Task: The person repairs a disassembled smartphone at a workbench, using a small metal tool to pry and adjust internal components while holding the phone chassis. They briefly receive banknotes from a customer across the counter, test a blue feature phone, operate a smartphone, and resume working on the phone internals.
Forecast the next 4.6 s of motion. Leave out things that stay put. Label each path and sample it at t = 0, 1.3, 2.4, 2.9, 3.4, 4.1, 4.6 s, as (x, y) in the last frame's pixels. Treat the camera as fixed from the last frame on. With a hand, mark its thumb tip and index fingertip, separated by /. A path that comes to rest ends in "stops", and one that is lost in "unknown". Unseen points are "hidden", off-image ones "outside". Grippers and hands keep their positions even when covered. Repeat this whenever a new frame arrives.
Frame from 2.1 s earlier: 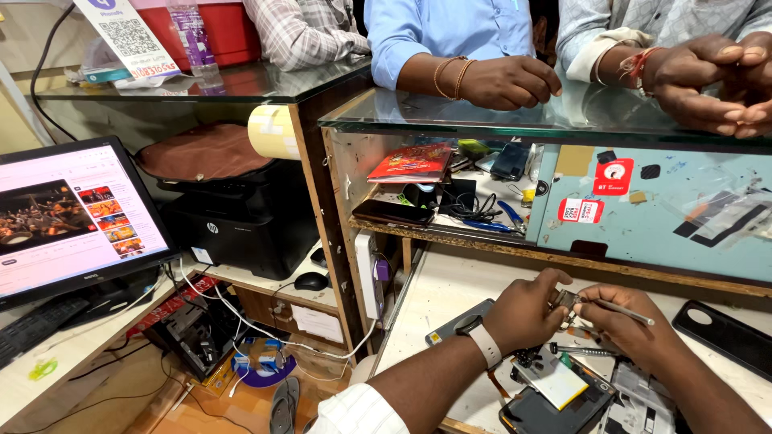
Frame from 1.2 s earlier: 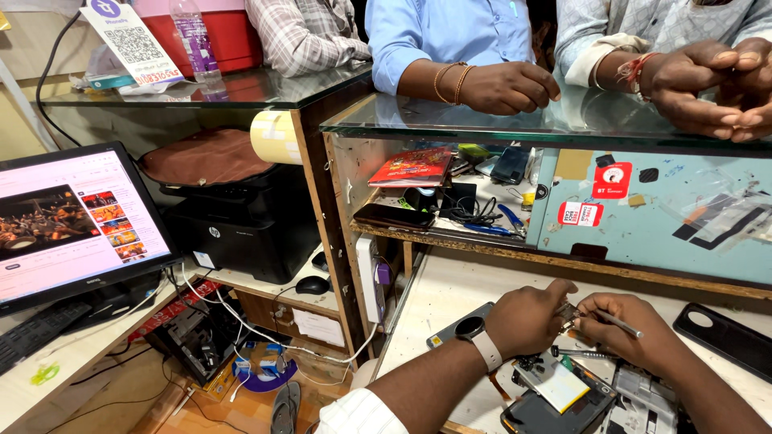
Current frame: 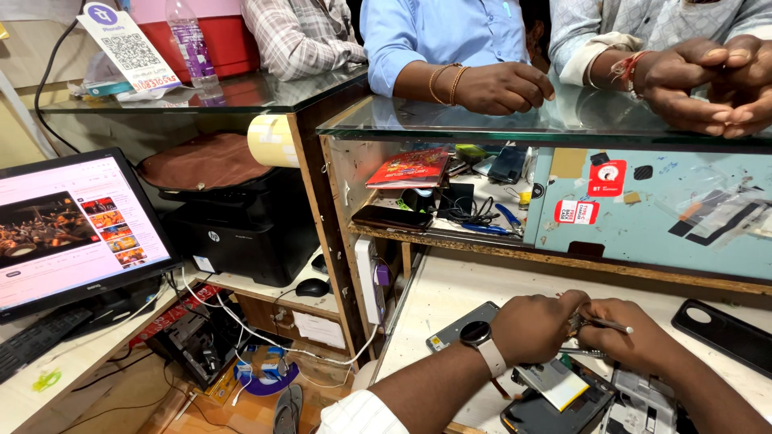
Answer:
small phone circuit board: (575, 321) (556, 286) (566, 288) (565, 290) (564, 290) (562, 287) (561, 283)
thin silver metal pry tool: (603, 322) (652, 315) (641, 295) (640, 296) (637, 295) (633, 300) (622, 306)
left hand: (567, 330)/(582, 302) (556, 289)/(556, 265) (563, 285)/(561, 276) (560, 285)/(558, 277) (561, 284)/(556, 274) stops
right hand: (582, 333)/(589, 337) (597, 288)/(589, 281) (584, 290)/(587, 283) (583, 291)/(584, 283) (583, 290)/(583, 283) (580, 292)/(580, 284) (580, 292)/(582, 278)

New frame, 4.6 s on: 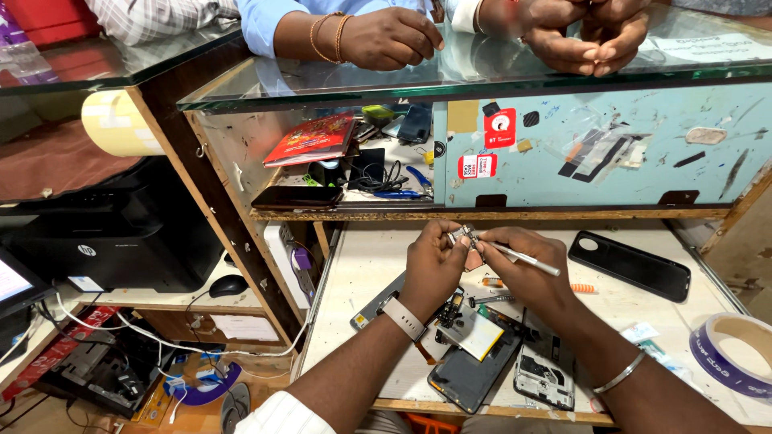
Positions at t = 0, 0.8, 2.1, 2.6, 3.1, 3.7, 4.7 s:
small phone circuit board: (467, 242) (479, 242) (495, 266) (484, 257) (473, 248) stops
thin silver metal pry tool: (521, 257) (527, 253) (533, 259) (531, 260) (536, 253) (547, 251) (535, 246)
left hand: (466, 240)/(460, 229) (477, 244)/(472, 232) (493, 274)/(499, 258) (477, 257)/(482, 244) (475, 245)/(471, 234) (470, 244)/(469, 228) (475, 244)/(475, 229)
right hand: (483, 249)/(485, 234) (490, 247)/(487, 247) (495, 272)/(507, 273) (507, 276)/(512, 272) (498, 249)/(496, 248) (501, 239)/(505, 230) (491, 246)/(491, 237)

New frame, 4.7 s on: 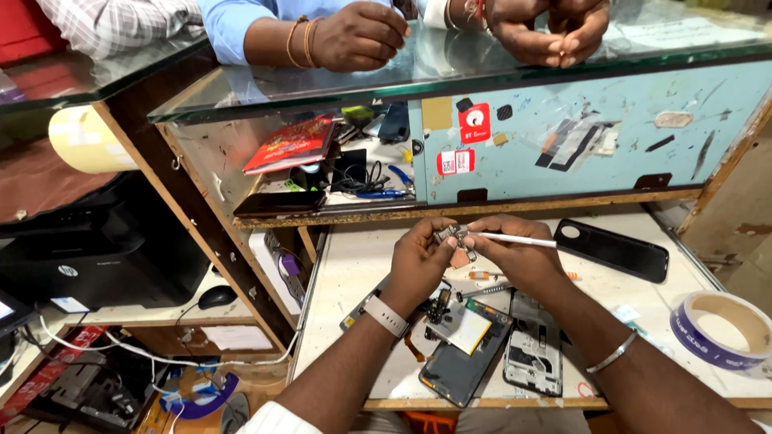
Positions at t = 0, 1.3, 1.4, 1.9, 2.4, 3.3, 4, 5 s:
small phone circuit board: (458, 242) (446, 237) (446, 238) (443, 235) (443, 237) (445, 235) (451, 235) (458, 244)
thin silver metal pry tool: (514, 239) (492, 249) (490, 250) (480, 254) (478, 258) (480, 256) (485, 237) (483, 242)
left hand: (455, 241)/(455, 226) (442, 235)/(437, 214) (441, 234)/(436, 213) (439, 234)/(435, 214) (440, 233)/(437, 213) (442, 233)/(437, 212) (451, 241)/(447, 215) (465, 253)/(458, 213)
right hand: (471, 241)/(471, 232) (468, 249)/(469, 238) (467, 251)/(467, 240) (465, 252)/(465, 238) (464, 256)/(462, 243) (466, 256)/(463, 240) (468, 246)/(468, 226) (467, 245)/(472, 236)

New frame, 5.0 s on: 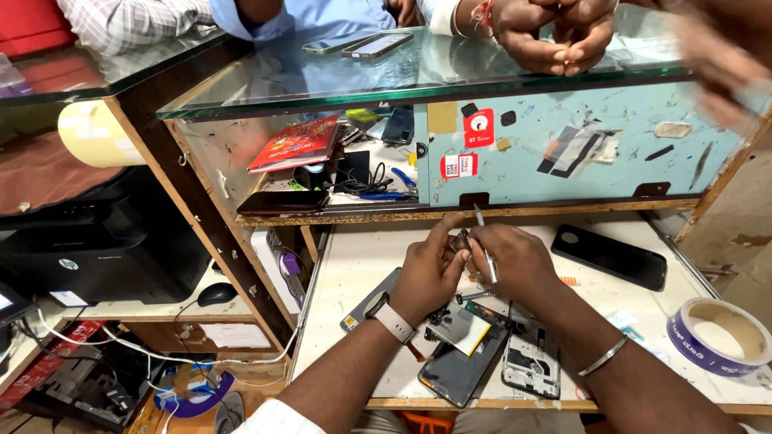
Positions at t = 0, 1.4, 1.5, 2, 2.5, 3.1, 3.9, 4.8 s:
thin silver metal pry tool: (485, 244) (487, 251) (487, 252) (487, 252) (488, 252) (488, 250) (491, 251) (501, 233)
right hand: (470, 246)/(475, 238) (471, 250)/(475, 242) (471, 251)/(476, 246) (471, 252)/(473, 248) (471, 252)/(477, 248) (473, 250)/(472, 239) (475, 245)/(476, 244) (489, 237)/(486, 226)

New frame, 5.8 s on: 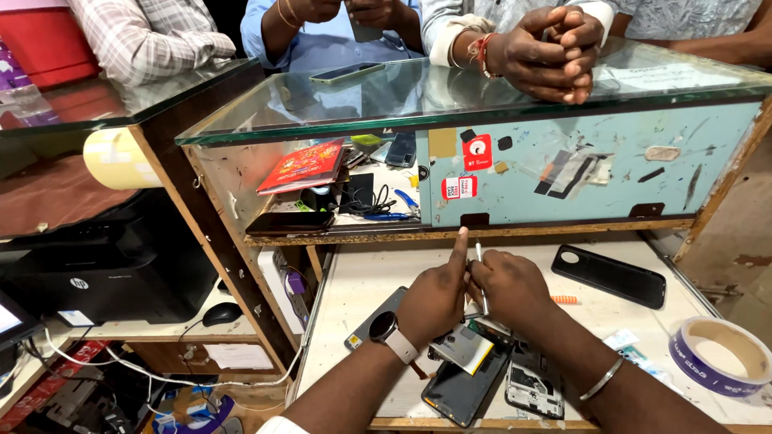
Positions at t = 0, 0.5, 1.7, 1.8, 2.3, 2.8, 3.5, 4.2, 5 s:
thin silver metal pry tool: (481, 276) (488, 275) (495, 257) (492, 255) (474, 272) stops
left hand: (465, 282)/(461, 227) (471, 277)/(462, 226) (452, 264)/(431, 218) (450, 262)/(428, 218) (455, 268)/(432, 219) (458, 280)/(441, 224) (457, 280)/(436, 224) (455, 277)/(430, 223) (451, 266)/(427, 219)
right hand: (469, 286)/(483, 281) (472, 281)/(484, 278) (482, 265)/(483, 257) (479, 265)/(480, 252) (462, 276)/(464, 267) (466, 287)/(468, 275) (462, 286)/(464, 274) (461, 280)/(469, 274) (464, 276)/(462, 265)

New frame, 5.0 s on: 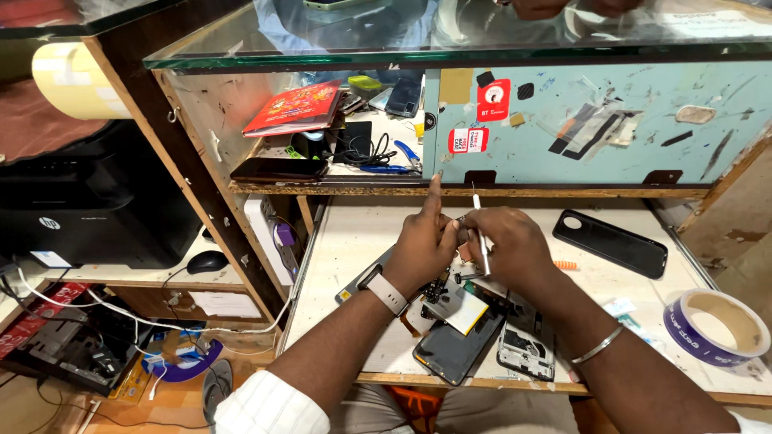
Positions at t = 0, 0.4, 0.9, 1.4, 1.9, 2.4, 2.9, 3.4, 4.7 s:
small phone circuit board: (463, 239) (463, 240) (465, 239) (466, 237) (466, 214) (465, 215) (464, 219) (466, 223) (475, 244)
thin silver metal pry tool: (480, 231) (478, 235) (484, 232) (507, 218) (504, 235) (495, 240) (495, 240) (501, 237) (526, 235)
left hand: (456, 226)/(434, 172) (462, 234)/(447, 175) (463, 231)/(442, 172) (452, 227)/(435, 175) (452, 212)/(445, 198) (457, 213)/(450, 205) (457, 210)/(448, 209) (459, 214)/(450, 214) (456, 246)/(466, 239)
right hand: (469, 236)/(468, 225) (465, 244)/(470, 224) (468, 240)/(475, 224) (486, 221)/(491, 209) (471, 230)/(469, 228) (466, 234)/(467, 230) (467, 236)/(465, 231) (474, 233)/(471, 237) (487, 233)/(491, 253)

